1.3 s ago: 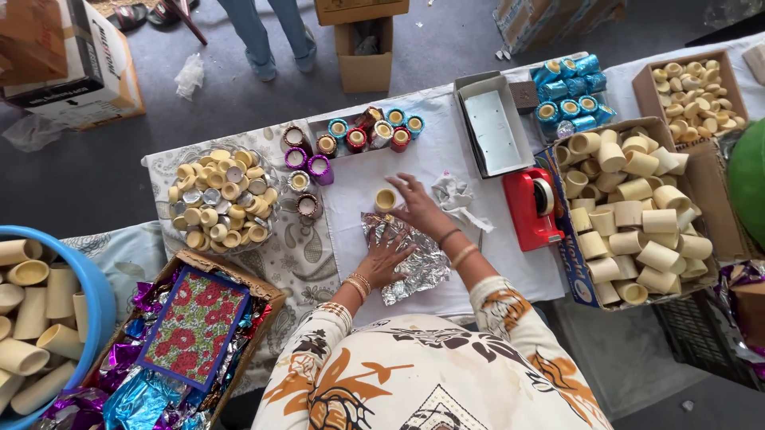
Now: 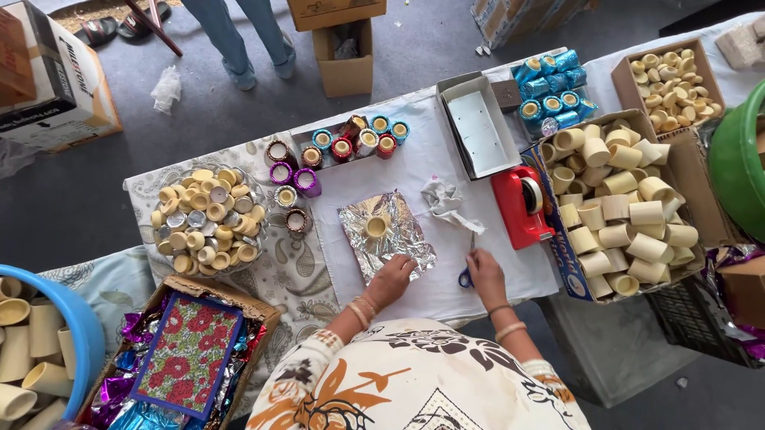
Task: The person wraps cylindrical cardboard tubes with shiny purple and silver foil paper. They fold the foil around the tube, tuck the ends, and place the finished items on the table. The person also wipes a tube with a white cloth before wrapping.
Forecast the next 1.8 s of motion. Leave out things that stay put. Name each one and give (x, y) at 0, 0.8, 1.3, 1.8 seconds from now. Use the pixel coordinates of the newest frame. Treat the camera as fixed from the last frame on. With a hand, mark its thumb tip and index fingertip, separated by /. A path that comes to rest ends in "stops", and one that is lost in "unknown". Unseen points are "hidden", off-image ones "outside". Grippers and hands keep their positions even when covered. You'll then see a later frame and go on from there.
blue-handled scissors: (469, 264) (456, 294) (439, 306) (429, 300)
left hand: (406, 274)/(415, 265) (415, 298)/(424, 267) (411, 280)/(410, 275) (413, 283)/(415, 279)
right hand: (466, 256)/(470, 252) (457, 313)/(459, 287) (436, 318)/(434, 311) (426, 311)/(424, 304)

